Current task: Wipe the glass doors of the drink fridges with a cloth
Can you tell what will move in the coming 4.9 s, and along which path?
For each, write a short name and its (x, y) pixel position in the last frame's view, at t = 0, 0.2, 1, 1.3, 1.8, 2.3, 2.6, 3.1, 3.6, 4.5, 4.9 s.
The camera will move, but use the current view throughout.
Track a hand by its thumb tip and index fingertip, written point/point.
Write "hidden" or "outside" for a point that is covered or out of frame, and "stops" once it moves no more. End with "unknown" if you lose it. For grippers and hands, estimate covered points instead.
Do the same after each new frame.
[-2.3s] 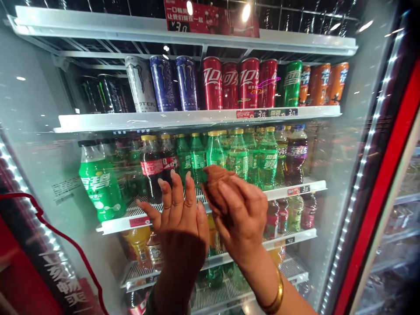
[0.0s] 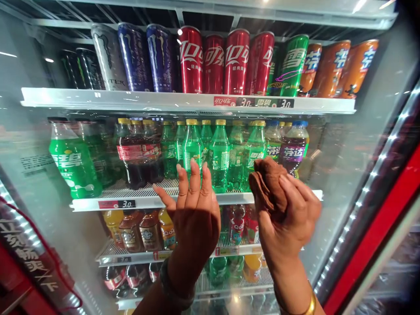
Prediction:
brown cloth: (269, 185) (242, 191) (301, 178) (311, 197) (328, 205) (315, 204) (297, 221) (335, 221) (344, 227) (309, 231) (302, 217)
left hand: (210, 194)/(206, 167) (214, 194)/(211, 168) (265, 203)/(272, 174) (276, 204)/(283, 176) (283, 211)/(291, 185) (285, 222)/(292, 197) (287, 223)/(294, 198) (315, 228)/(320, 203) (319, 226)/(327, 205) (290, 235)/(297, 212) (278, 237)/(282, 213)
right hand: (261, 202)/(279, 184) (246, 210)/(254, 196) (295, 200)/(317, 179) (303, 212)/(325, 194) (314, 217)/(337, 200) (307, 219)/(328, 201) (298, 235)/(308, 221) (330, 231)/(348, 220) (333, 233)/(360, 224) (306, 244)/(318, 233) (300, 236)/(311, 223)

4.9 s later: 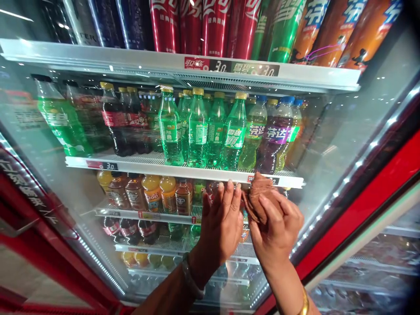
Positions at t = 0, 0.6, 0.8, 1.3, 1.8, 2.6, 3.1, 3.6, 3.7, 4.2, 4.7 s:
brown cloth: (261, 196) (219, 205) (229, 205) (211, 205) (198, 202) (152, 205) (146, 205) (140, 204) (155, 212) (153, 208) (123, 204)
left hand: (235, 211)/(238, 189) (203, 209)/(204, 187) (198, 208)/(197, 187) (184, 208)/(178, 188) (171, 204)/(161, 185) (139, 205)/(128, 184) (135, 205)/(120, 187) (135, 207)/(131, 188) (135, 208)/(127, 188) (128, 206)/(108, 185) (103, 206)/(85, 183)
right hand: (256, 214)/(263, 201) (221, 219)/(221, 209) (226, 217)/(229, 206) (210, 217)/(209, 204) (197, 215)/(195, 202) (158, 219)/(151, 207) (147, 220)/(140, 210) (146, 217)/(139, 210) (162, 223)/(155, 215) (156, 218)/(147, 206) (127, 215)/(112, 201)

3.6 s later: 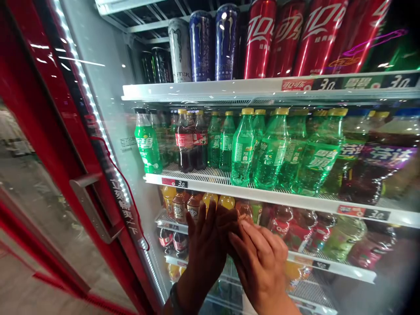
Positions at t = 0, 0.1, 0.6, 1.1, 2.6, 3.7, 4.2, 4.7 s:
brown cloth: (232, 229) (247, 240) (246, 235) (214, 226) (165, 209) (175, 222) (190, 231) (208, 237)
left hand: (220, 229)/(224, 211) (218, 230)/(221, 211) (212, 227)/(209, 208) (187, 223)/(181, 201) (150, 217)/(134, 200) (171, 236)/(159, 217) (182, 243)/(173, 224) (197, 249)/(191, 230)
right hand: (242, 246)/(236, 238) (255, 254)/(253, 246) (246, 246)/(246, 234) (214, 237)/(211, 225) (166, 223)/(159, 211) (174, 238)/(170, 230) (191, 244)/(186, 237) (206, 249)/(203, 241)

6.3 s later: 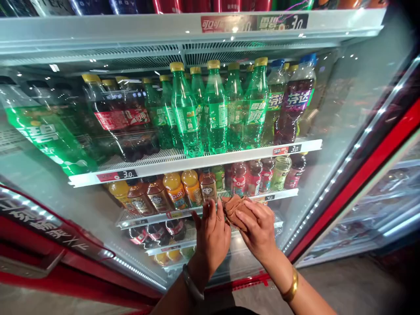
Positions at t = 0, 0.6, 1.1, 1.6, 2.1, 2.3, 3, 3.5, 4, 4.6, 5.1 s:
brown cloth: (236, 211) (277, 202) (295, 202) (301, 203) (310, 201) (305, 200) (307, 208) (300, 212) (305, 212) (305, 205) (286, 210)
left hand: (224, 219)/(220, 204) (254, 217)/(255, 201) (274, 213)/(276, 193) (278, 217)/(279, 196) (283, 217)/(282, 198) (285, 217)/(282, 197) (279, 222)/(282, 203) (279, 226)/(282, 206) (280, 227)/(281, 207) (280, 226)/(281, 206) (270, 227)/(274, 212)
right hand: (240, 218)/(239, 211) (277, 209)/(281, 199) (293, 208)/(301, 199) (297, 209)/(306, 199) (302, 207)/(317, 197) (298, 208)/(312, 198) (300, 212)/(313, 203) (296, 217)/(306, 208) (301, 218)/(309, 208) (300, 215)/(311, 203) (285, 221)/(292, 209)

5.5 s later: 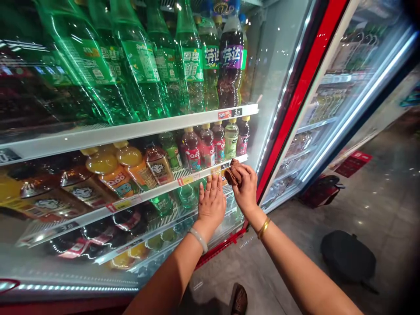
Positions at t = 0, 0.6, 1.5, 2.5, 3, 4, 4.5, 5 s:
brown cloth: (233, 173) (232, 173) (241, 173) (214, 187) (204, 192) (181, 194) (163, 207) (160, 213)
left hand: (222, 194)/(220, 177) (229, 186)/(226, 170) (229, 186)/(230, 172) (208, 198)/(205, 184) (193, 201)/(187, 188) (165, 216)/(158, 201) (151, 224)/(141, 209) (141, 232)/(124, 222)
right hand: (235, 182)/(235, 169) (237, 181)/(235, 171) (244, 179)/(242, 170) (220, 195)/(216, 187) (211, 199)/(206, 190) (188, 208)/(181, 197) (172, 218)/(163, 209) (166, 224)/(157, 214)

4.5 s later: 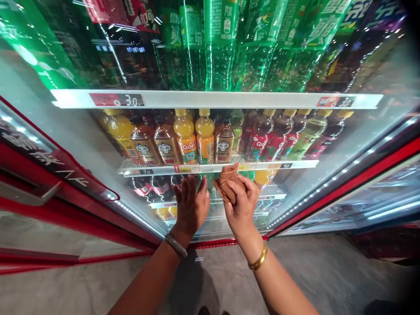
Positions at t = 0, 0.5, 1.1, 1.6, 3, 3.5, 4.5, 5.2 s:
brown cloth: (226, 183) (222, 187) (200, 201) (177, 205) (172, 207) (173, 209) (182, 211) (181, 216)
left hand: (204, 193)/(204, 178) (196, 197)/(192, 183) (173, 199)/(163, 191) (173, 197)/(167, 195) (164, 205)/(157, 196) (164, 207)/(158, 199) stops
right hand: (230, 196)/(229, 185) (223, 199)/(222, 187) (201, 207)/(199, 198) (185, 206)/(181, 204) (172, 214)/(173, 206) (168, 217)/(170, 208) (180, 216)/(178, 210) (182, 221)/(177, 215)

